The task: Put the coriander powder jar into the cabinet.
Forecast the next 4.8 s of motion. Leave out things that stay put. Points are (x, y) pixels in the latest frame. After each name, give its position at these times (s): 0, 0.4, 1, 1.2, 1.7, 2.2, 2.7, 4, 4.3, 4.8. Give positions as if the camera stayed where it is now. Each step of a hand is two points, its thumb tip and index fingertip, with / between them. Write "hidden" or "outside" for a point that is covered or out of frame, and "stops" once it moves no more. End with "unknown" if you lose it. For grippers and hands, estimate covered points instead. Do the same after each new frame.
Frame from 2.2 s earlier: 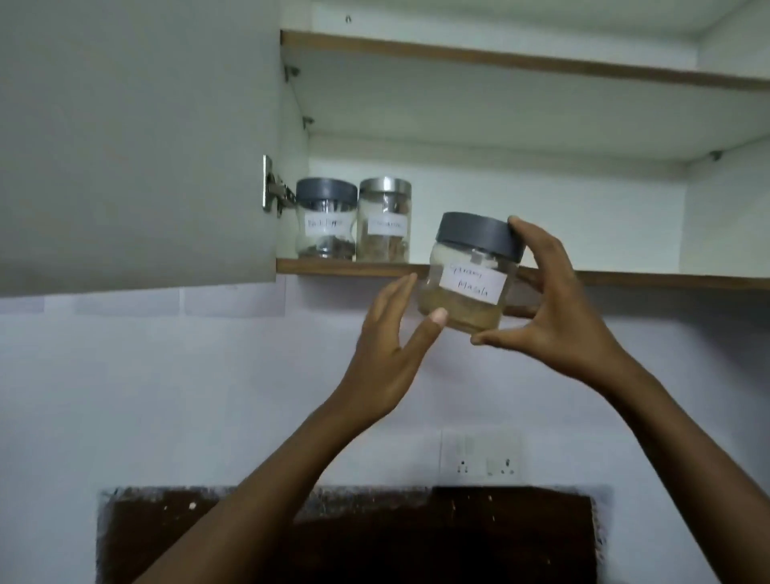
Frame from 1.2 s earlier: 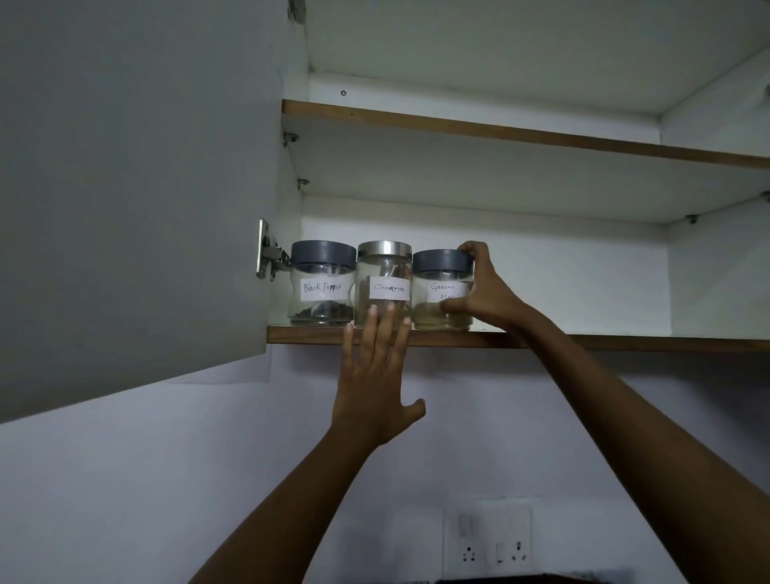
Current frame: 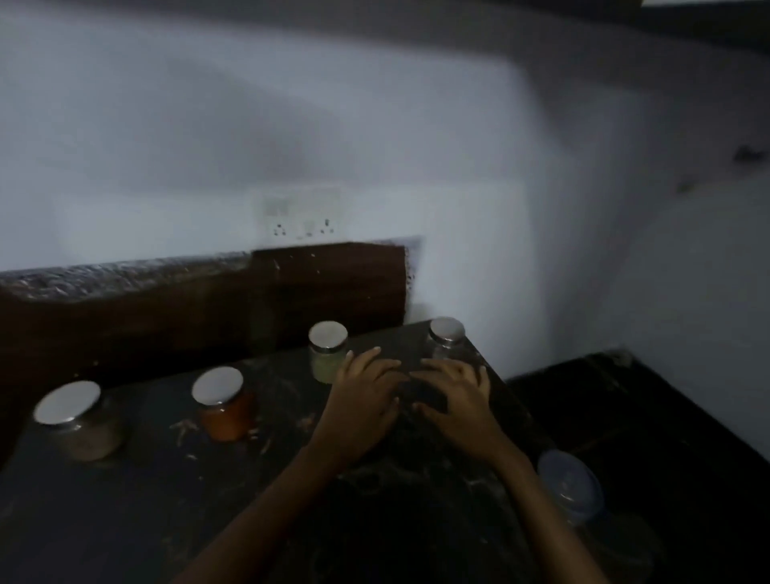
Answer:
grey-lidded coriander powder jar: hidden (550, 495) (524, 464) (467, 449) (334, 474) (293, 474) (292, 466) (280, 462) (276, 458) (270, 436)
left hand: (399, 396)/(404, 380) (505, 455)/(517, 436) (509, 513)/(519, 420) (454, 506)/(457, 401) (325, 537)/(299, 418) (287, 539)/(257, 420) (286, 536)/(253, 408) (243, 447)/(291, 450) (236, 445)/(290, 449) (231, 423)/(281, 426)
right hand: (412, 399)/(407, 368) (535, 470)/(534, 432) (528, 452)/(528, 431) (474, 411)/(466, 404) (324, 410)/(335, 432) (311, 542)/(312, 407) (314, 539)/(317, 397) (296, 536)/(308, 395) (290, 534)/(307, 391) (265, 517)/(286, 372)

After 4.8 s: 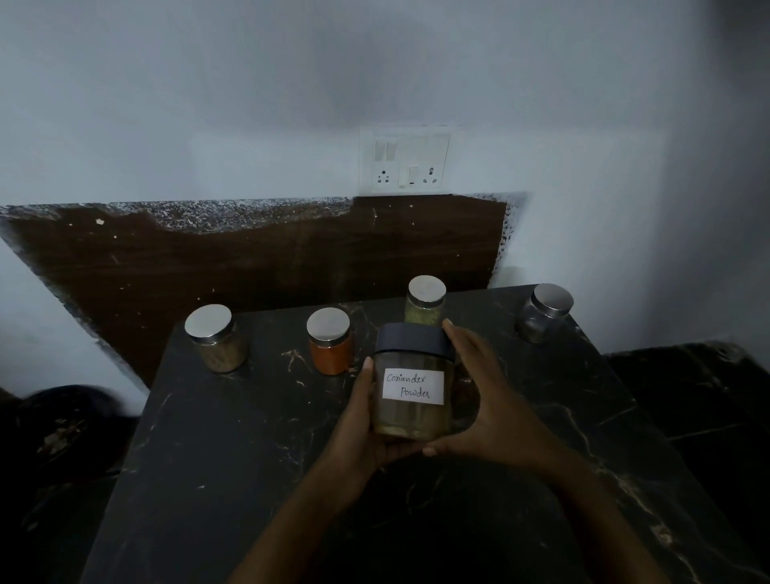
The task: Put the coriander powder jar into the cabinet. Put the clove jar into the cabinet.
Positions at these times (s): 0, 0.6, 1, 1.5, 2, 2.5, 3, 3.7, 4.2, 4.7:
grey-lidded coriander powder jar: (414, 382) (453, 132) outside outside outside outside stops
steel-lidded clove jar: (469, 361) (469, 361) (469, 361) (469, 361) (469, 361) (469, 361) (469, 361) (469, 361) (463, 367) (446, 365)
left hand: (372, 364)/(411, 372) (392, 109)/(439, 134) outside outside outside outside (408, 112)/(412, 55) (439, 406)/(451, 358) (451, 417)/(456, 360) (427, 412)/(418, 319)
right hand: (419, 455)/(433, 323) (460, 238)/(521, 7) outside outside outside outside (419, 110)/(422, 84) (460, 372)/(470, 340) (451, 373)/(469, 342) (460, 335)/(458, 323)

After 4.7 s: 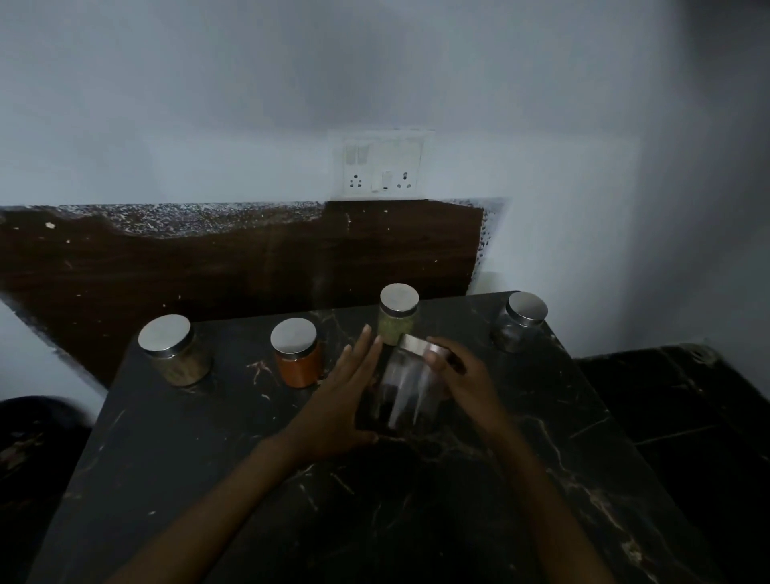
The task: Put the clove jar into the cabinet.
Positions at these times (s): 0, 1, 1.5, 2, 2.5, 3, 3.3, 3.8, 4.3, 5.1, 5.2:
steel-lidded clove jar: (409, 384) (364, 447) (348, 440) (353, 433) (366, 429) (373, 417) (385, 334) outside outside outside outside
left hand: (388, 435)/(379, 336) (373, 500)/(363, 375) (367, 466)/(369, 377) (335, 432)/(381, 405) (352, 414)/(386, 402) (342, 378)/(385, 382) (347, 303)/(390, 304) (347, 217)/(358, 228) outside outside outside
right hand: (424, 352)/(424, 339) (410, 432)/(414, 347) (397, 497)/(411, 352) (387, 504)/(404, 348) (380, 506)/(403, 344) (385, 502)/(402, 334) (387, 415)/(418, 250) (489, 44)/outside unknown

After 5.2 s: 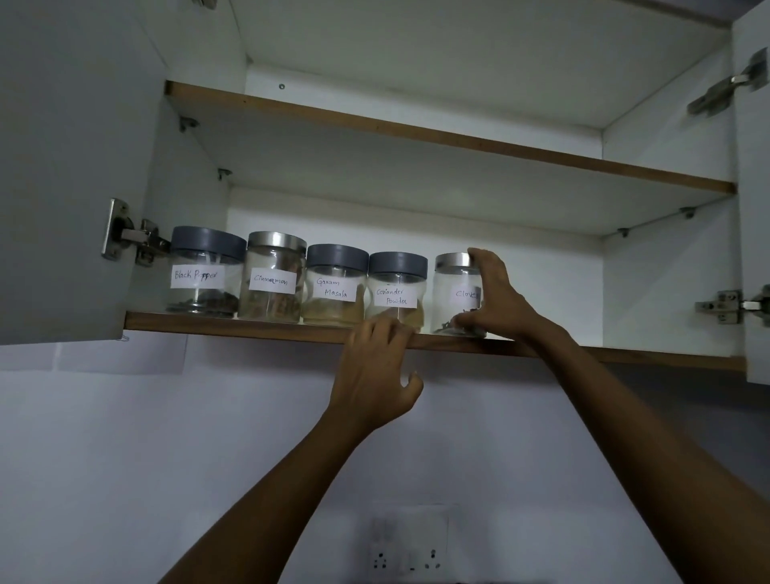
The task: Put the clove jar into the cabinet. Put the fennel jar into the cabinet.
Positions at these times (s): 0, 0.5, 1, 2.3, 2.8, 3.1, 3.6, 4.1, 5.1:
left hand: (418, 374)/(410, 341) (411, 371)/(409, 338) outside outside outside outside outside outside outside
right hand: (450, 323)/(469, 250) (450, 346)/(486, 285) outside outside outside outside outside outside outside

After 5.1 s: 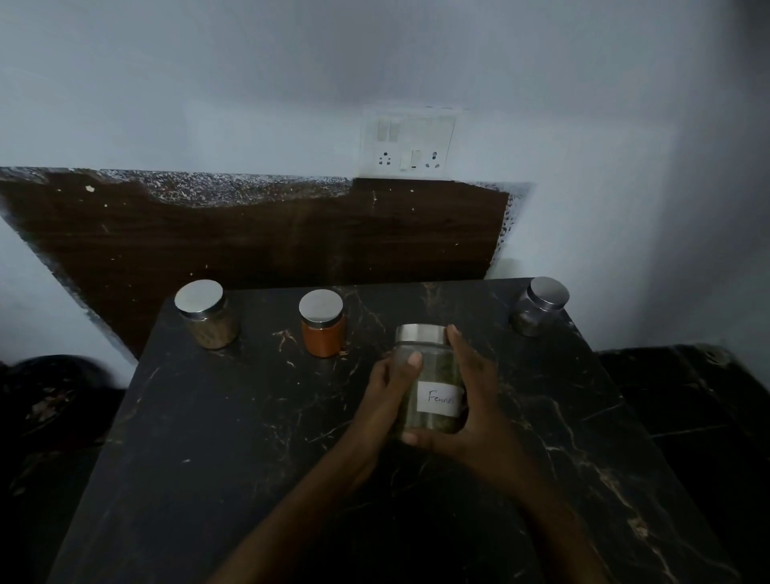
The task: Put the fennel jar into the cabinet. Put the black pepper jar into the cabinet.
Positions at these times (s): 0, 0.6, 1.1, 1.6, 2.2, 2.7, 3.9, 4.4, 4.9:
steel-lidded green fennel jar: (430, 380) (425, 356) (464, 186) outside outside outside hidden hidden hidden
left hand: (421, 357)/(413, 353) (406, 317)/(426, 324) (453, 136)/(460, 145) outside outside outside (567, 238)/(573, 204) (526, 323)/(539, 290) (525, 333)/(562, 248)
right hand: (405, 442)/(451, 323) (405, 425)/(458, 306) (425, 277)/(522, 113) outside outside outside (585, 245)/(589, 219) (538, 305)/(553, 281) (554, 271)/(547, 259)

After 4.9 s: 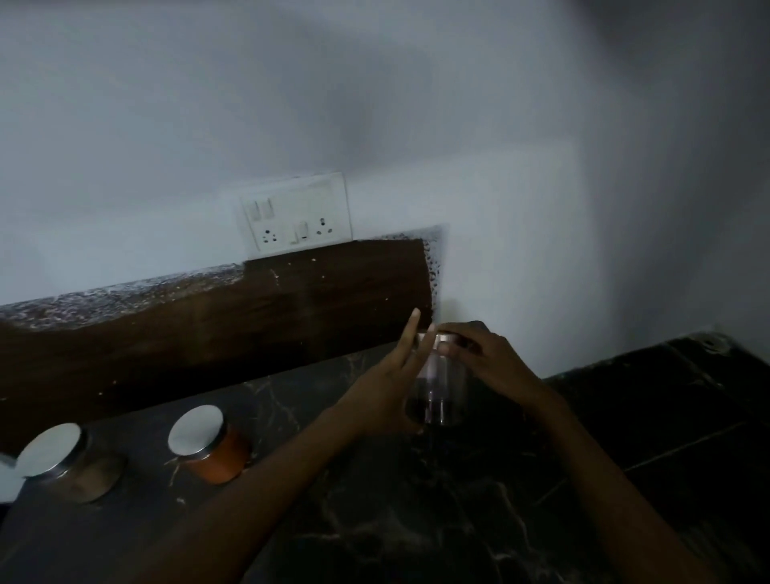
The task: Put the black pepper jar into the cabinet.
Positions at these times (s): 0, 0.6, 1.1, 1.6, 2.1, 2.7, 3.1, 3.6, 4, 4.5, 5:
steel-lidded black pepper jar: (438, 379) (229, 537) outside (101, 575) (110, 568) (89, 577) outside outside hidden hidden outside
left hand: (421, 428)/(432, 322) outside/(204, 429) outside/(144, 488) (76, 567)/(165, 531) (113, 556)/(186, 488) (81, 562)/(162, 501) (60, 552)/(180, 492) outside/(113, 412) outside unknown
right hand: (439, 344)/(434, 328) (283, 495)/(280, 418) outside/(230, 448) outside/(186, 452) outside/(154, 453) outside/(147, 439) outside/(117, 457) outside/(26, 373) unknown

